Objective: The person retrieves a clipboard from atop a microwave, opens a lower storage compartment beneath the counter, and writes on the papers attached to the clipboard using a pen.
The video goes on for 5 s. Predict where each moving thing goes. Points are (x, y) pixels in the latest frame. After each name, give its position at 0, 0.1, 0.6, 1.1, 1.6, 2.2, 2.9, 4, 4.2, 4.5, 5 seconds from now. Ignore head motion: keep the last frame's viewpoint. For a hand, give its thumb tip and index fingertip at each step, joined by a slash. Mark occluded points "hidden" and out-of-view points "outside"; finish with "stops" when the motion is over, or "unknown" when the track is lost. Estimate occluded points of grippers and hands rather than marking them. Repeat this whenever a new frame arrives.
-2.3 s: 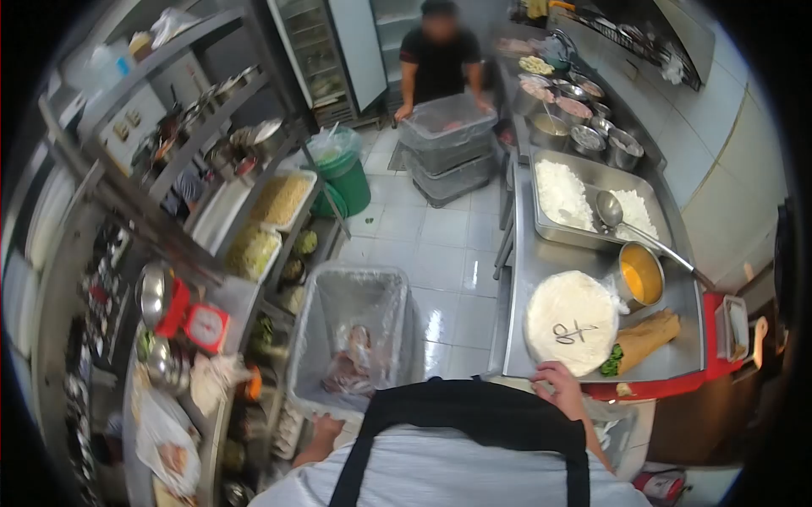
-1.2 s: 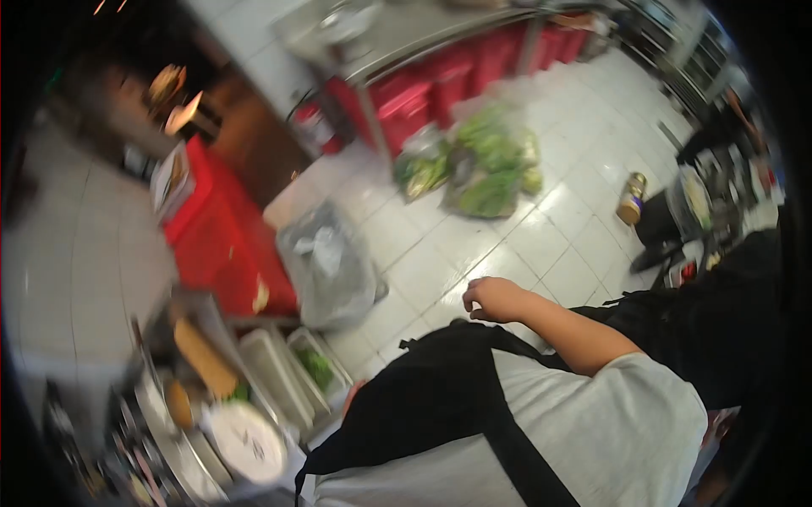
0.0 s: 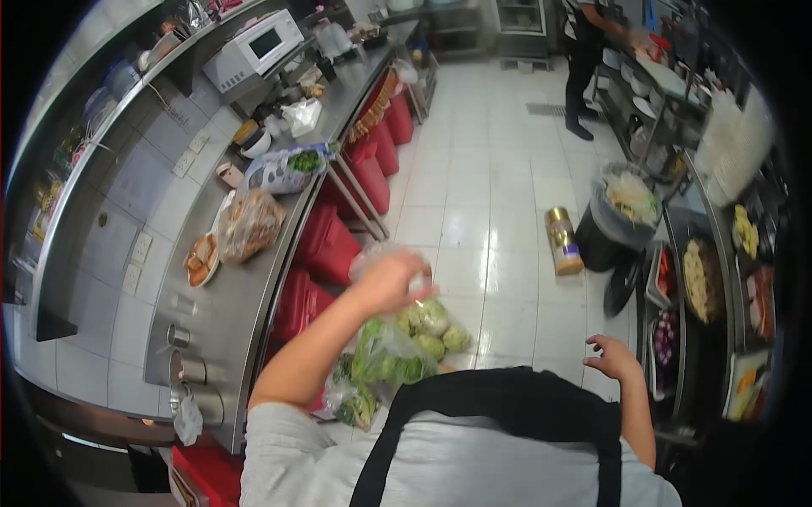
clipboard with yellow, pink and blue papers: hidden (248, 25) (248, 25) (248, 25) (248, 25) (254, 24) (290, 29) (354, 84) stops
left hand: (421, 290)/(424, 277) (425, 336)/(424, 344) (412, 261)/(416, 271) (302, 98)/(307, 94) (247, 28)/(243, 20) (261, 21)/(259, 17) outside (343, 91)/(335, 91) (316, 90)/(306, 89) (324, 93)/(315, 90) (337, 97)/(325, 95)
right hand: (585, 365)/(590, 344) (585, 302)/(586, 281) (625, 284)/(630, 281) (543, 161)/(546, 159) (386, 54)/(380, 51) (369, 42)/(363, 42) (322, 23)/(325, 21) (362, 62)/(357, 63) (350, 76)/(345, 77) (349, 84)/(344, 85) (348, 84)/(343, 85)

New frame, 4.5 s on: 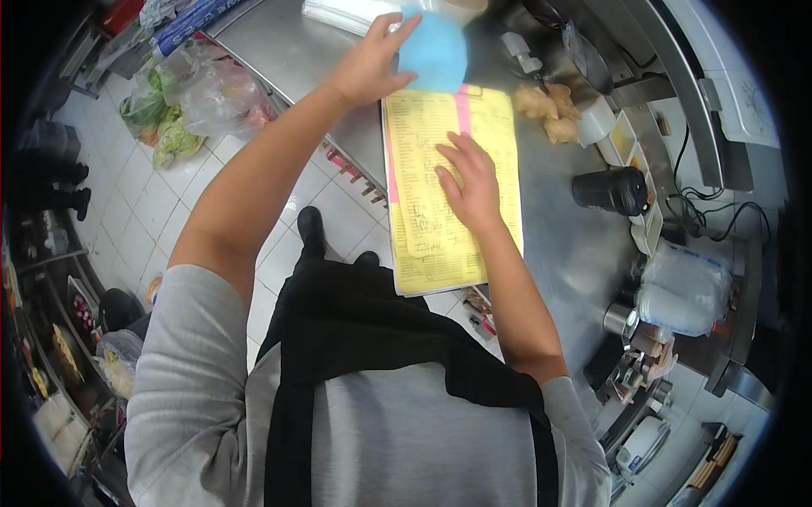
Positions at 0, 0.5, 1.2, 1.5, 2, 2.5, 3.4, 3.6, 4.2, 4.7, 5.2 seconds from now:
left hand: (409, 59)/(419, 25) (386, 98)/(411, 65) (381, 108)/(409, 65) (380, 109)/(411, 64) (383, 111)/(412, 63) (385, 113)/(413, 64) stops
right hand: (440, 170)/(441, 149) (440, 168)/(442, 146) (462, 80)/(460, 69) (458, 85)/(459, 67) (439, 104)/(452, 67) (436, 107)/(452, 67) stops

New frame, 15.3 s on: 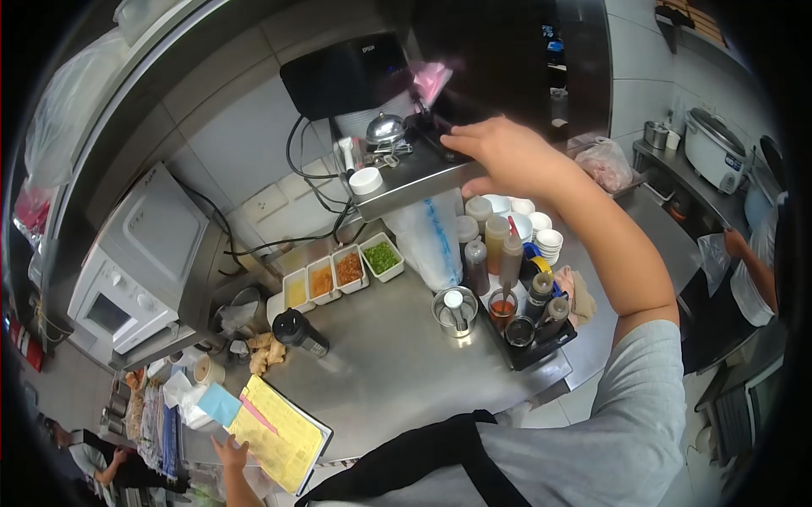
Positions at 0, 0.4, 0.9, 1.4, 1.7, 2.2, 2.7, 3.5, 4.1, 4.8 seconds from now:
red-tipped pen: (349, 155) (354, 157) (354, 161) (352, 149) (352, 166) hidden hidden hidden outside outside
left hand: (249, 446)/(233, 437) (255, 438)/(238, 428) (262, 459)/(243, 448) (264, 435)/(244, 413) (301, 396)/(285, 358) (380, 233)/(376, 197) (389, 221)/(389, 196) (349, 360)/(302, 317) outside outside
right hand: (468, 185)/(451, 136) (365, 151)/(352, 155) (373, 154)/(363, 152) (368, 143)/(355, 146) (372, 162)/(354, 160) (389, 152)/(373, 145) (398, 138)/(371, 132) (327, 161)/(322, 173) outside outside

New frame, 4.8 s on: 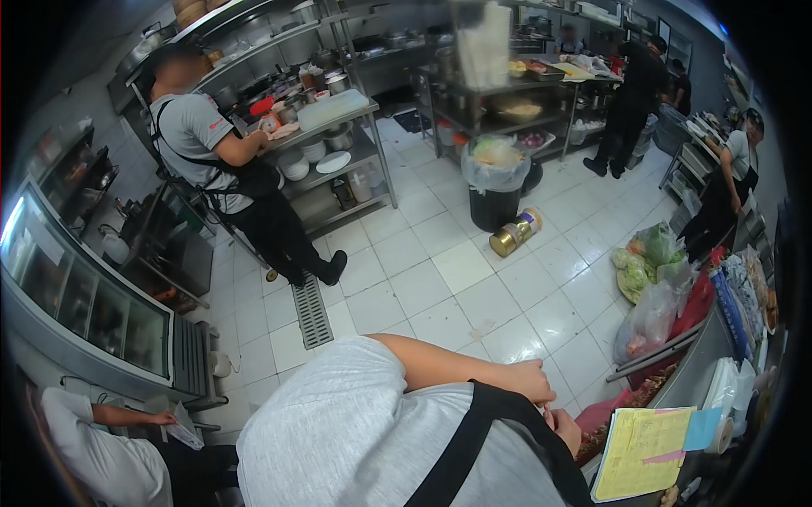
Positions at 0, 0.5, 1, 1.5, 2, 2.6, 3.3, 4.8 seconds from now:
red-tipped pen: (547, 406) (578, 413) (571, 406) (575, 414) (564, 423) (567, 432) (631, 491) (679, 455)
left hand: (537, 407)/(535, 397) (533, 389)/(534, 393) (531, 396)/(535, 404) (538, 398)/(542, 404) (541, 403)/(537, 398) (563, 402)/(562, 401) (617, 468)/(630, 464) (682, 407)/(689, 414)
right hand: (548, 416)/(550, 415) (591, 407)/(583, 404) (589, 405)/(581, 400) (582, 412)/(580, 405) (576, 417)/(565, 415) (582, 432)/(556, 435) (638, 482)/(637, 472) (681, 438)/(681, 439)

